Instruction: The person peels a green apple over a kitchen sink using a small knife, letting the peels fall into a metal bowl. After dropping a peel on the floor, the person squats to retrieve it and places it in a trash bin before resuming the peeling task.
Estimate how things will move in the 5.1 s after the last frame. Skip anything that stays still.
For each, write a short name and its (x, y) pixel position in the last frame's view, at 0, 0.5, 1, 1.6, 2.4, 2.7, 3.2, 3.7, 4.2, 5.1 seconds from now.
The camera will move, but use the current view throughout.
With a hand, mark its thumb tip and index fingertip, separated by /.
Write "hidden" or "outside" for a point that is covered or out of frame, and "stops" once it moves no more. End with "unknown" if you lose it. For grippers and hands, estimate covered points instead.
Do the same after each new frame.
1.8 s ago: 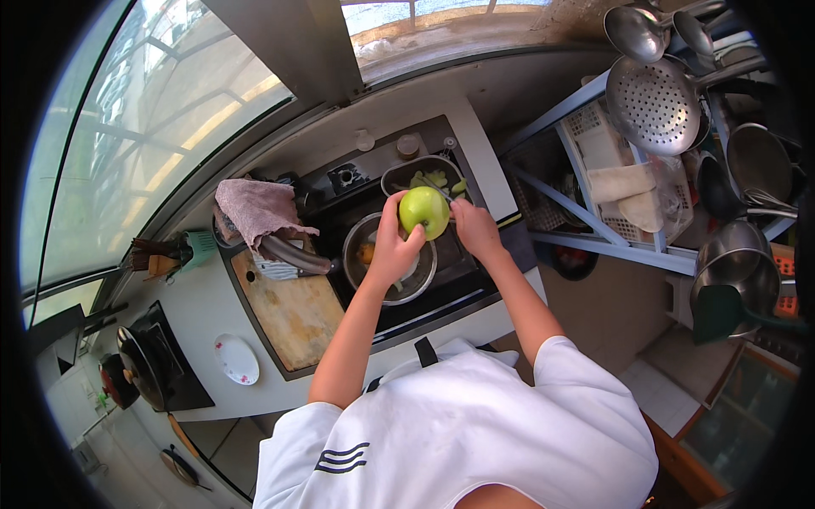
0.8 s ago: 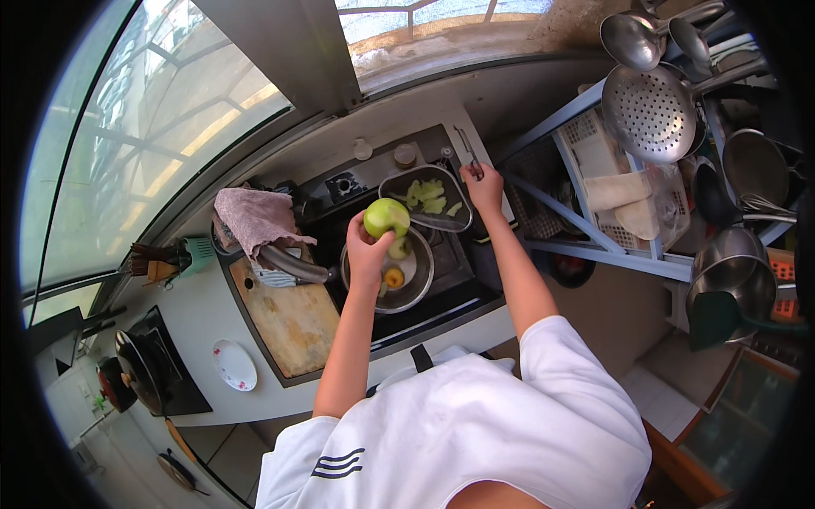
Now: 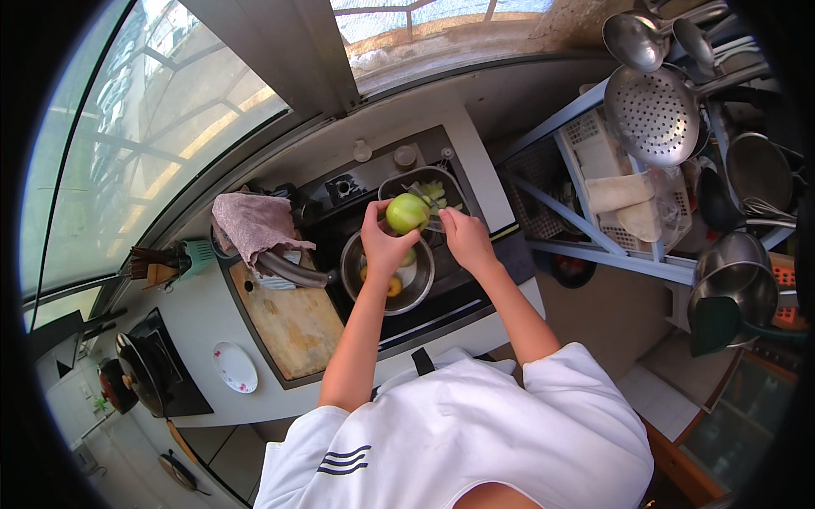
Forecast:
green apple: (407, 214) (392, 200) (411, 204) (404, 214) (397, 214) (413, 220) (394, 209) (392, 207) (401, 217) (386, 204)
metal peeler: (428, 207) (453, 189) (446, 221) (434, 218) (415, 213) (431, 202) (457, 195) (452, 196) (421, 203) (407, 211)
left hand: (421, 230)/(398, 204) (401, 215)/(380, 186) (422, 225)/(396, 193) (411, 231)/(391, 200) (407, 229)/(386, 202) (416, 239)/(405, 205) (401, 224)/(382, 198) (399, 223)/(379, 196) (405, 236)/(392, 202) (400, 216)/(372, 200)
right hand: (442, 212)/(444, 222) (460, 211)/(459, 215) (462, 211)/(458, 222) (431, 217)/(433, 227) (429, 224)/(438, 233) (440, 210)/(447, 217) (465, 206)/(476, 217) (458, 210)/(465, 218) (435, 209)/(442, 224) (421, 223)/(434, 235)

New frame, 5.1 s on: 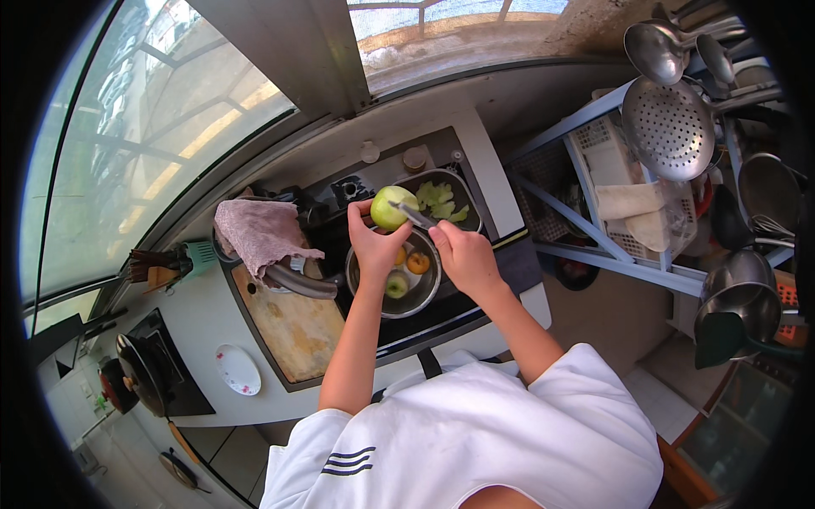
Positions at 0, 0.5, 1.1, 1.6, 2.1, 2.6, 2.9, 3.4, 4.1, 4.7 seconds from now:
green apple: (393, 209) (415, 219) (395, 211) (409, 211) (409, 212) (410, 214) (403, 207) (403, 212) (407, 207) (416, 208)
metal peeler: (416, 216) (432, 201) (417, 214) (448, 209) (433, 210) (444, 211) (444, 204) (421, 213) (435, 214) (457, 209)
left hand: (408, 221)/(379, 204) (425, 235)/(399, 209) (406, 229)/(383, 195) (420, 229)/(396, 195) (421, 227)/(399, 194) (422, 233)/(400, 199) (418, 222)/(391, 196) (412, 230)/(392, 198) (420, 220)/(396, 199) (428, 226)/(404, 198)
right hand: (431, 229)/(444, 241) (441, 208)/(448, 222) (436, 227)/(441, 234) (458, 213)/(465, 220) (449, 226)/(456, 233) (454, 210)/(462, 218) (455, 218)/(460, 227) (438, 226)/(444, 235) (452, 228)/(456, 235) (461, 209)/(471, 219)

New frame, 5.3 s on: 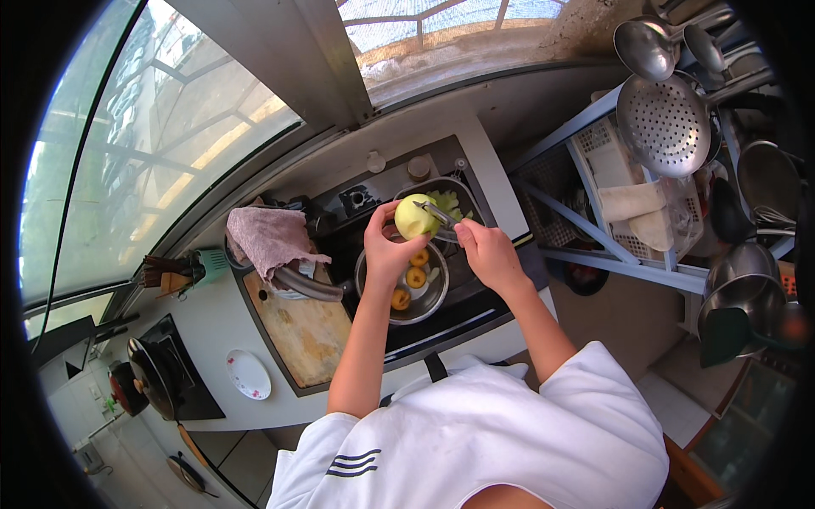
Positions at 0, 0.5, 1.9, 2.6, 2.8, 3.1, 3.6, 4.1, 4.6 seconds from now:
green apple: (416, 216) (410, 215) (405, 217) (402, 213) (406, 217) (407, 222) (405, 222) (406, 223) (427, 242)
metal peeler: (438, 215) (464, 213) (460, 192) (452, 197) (422, 224) (424, 223) (461, 197) (461, 207) (440, 208)
left hand: (426, 235)/(406, 204) (422, 229)/(397, 206) (420, 232)/(392, 207) (417, 225)/(389, 207) (423, 230)/(394, 209) (420, 238)/(396, 211) (418, 242)/(390, 207) (413, 244)/(395, 207) (420, 260)/(438, 226)
right hand: (456, 226)/(465, 238) (473, 218)/(480, 230) (468, 206)/(473, 217) (462, 211)/(467, 222) (442, 233)/(455, 243) (442, 234)/(451, 244) (471, 207)/(480, 221) (467, 219)/(474, 229) (447, 231)/(434, 239)

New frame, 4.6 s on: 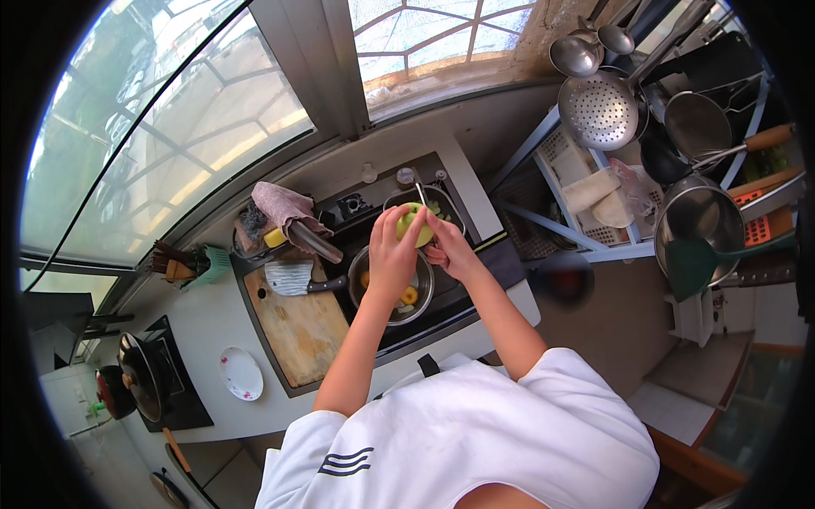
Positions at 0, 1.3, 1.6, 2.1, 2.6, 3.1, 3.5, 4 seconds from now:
green apple: (413, 225) (396, 229) (395, 222) (391, 219) (395, 216) (386, 217) (403, 215) (396, 211)
metal peeler: (423, 199) (438, 224) (409, 225) (407, 218) (444, 219) (408, 213) (438, 210) (421, 222)
left hand: (407, 243)/(421, 205) (406, 243)/(381, 214) (408, 234)/(379, 212) (402, 228)/(374, 212) (403, 229)/(381, 209) (395, 229)/(372, 207) (412, 232)/(390, 204) (408, 219)/(383, 208)
right hand: (429, 215)/(418, 226) (456, 240)/(449, 252) (426, 243)/(431, 248) (419, 232)/(422, 239) (446, 218)/(450, 230) (423, 226)/(428, 235) (444, 217)/(448, 230) (435, 221)/(437, 230)

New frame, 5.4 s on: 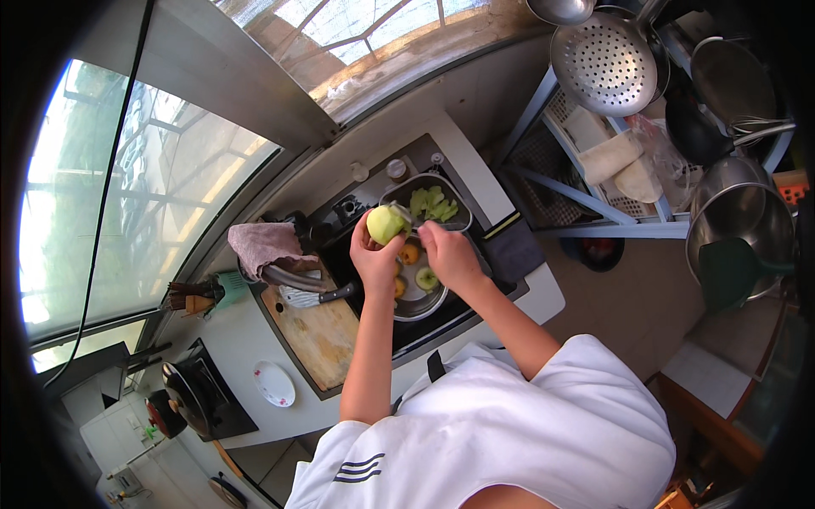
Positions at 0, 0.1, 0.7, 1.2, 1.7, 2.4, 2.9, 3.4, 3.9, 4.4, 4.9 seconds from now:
green apple: (388, 225) (397, 222) (386, 220) (376, 219) (373, 248) (382, 298) (376, 343) (372, 321) (489, 325) (528, 346) (596, 332)
metal peeler: (406, 218) (437, 222) (405, 219) (441, 227) (465, 165) (453, 179) (433, 149) (416, 201) (491, 285) (546, 310) (526, 309)
strip of green apple peel: hidden hidden (466, 174) (466, 174) (467, 176) (455, 168) (447, 162) hidden hidden hidden hidden
left hand: (402, 234)/(375, 209) (412, 235)/(383, 203) (400, 232)/(371, 205) (389, 226)/(363, 211) (383, 255)/(359, 239) (384, 305)/(376, 287) (378, 351)/(365, 334) (370, 329)/(363, 311) (483, 345)/(488, 302) (530, 366)/(528, 321) (602, 347)/(591, 313)
right hand: (423, 229)/(430, 236) (449, 215)/(452, 224) (423, 229)/(434, 235) (454, 222)/(467, 232) (470, 177)/(479, 169) (464, 202)/(467, 197) (439, 165)/(447, 160) (408, 227)/(423, 220) (497, 311)/(500, 295) (543, 340)/(549, 330) (593, 329)/(598, 316)

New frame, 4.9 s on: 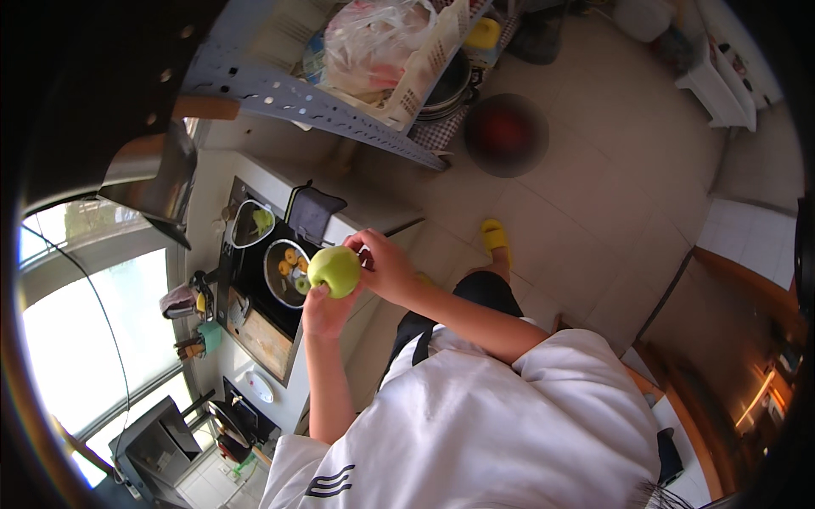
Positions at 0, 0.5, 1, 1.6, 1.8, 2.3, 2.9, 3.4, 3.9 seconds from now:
green apple: (334, 271) (286, 310) (267, 308) (230, 277) (232, 257) (230, 239) (232, 241) stops
metal peeler: (279, 274) (280, 277) (281, 280) (251, 249) (251, 230) (229, 236) (263, 215) (254, 221) (229, 245)
left hand: (321, 288)/(339, 250) (277, 325)/(290, 289) (261, 319)/(270, 300) (227, 282)/(231, 272) (234, 259)/(229, 253) (237, 238)/(223, 239) (241, 246)/(226, 237) (243, 253)/(231, 242) (240, 243)/(230, 249)
right hand: (350, 265)/(348, 250) (303, 312)/(296, 292) (296, 292)/(297, 280) (263, 255)/(267, 253) (259, 234)/(264, 234) (234, 236)/(246, 236) (263, 211)/(277, 210) (253, 218)/(268, 218) (231, 245)/(244, 244)

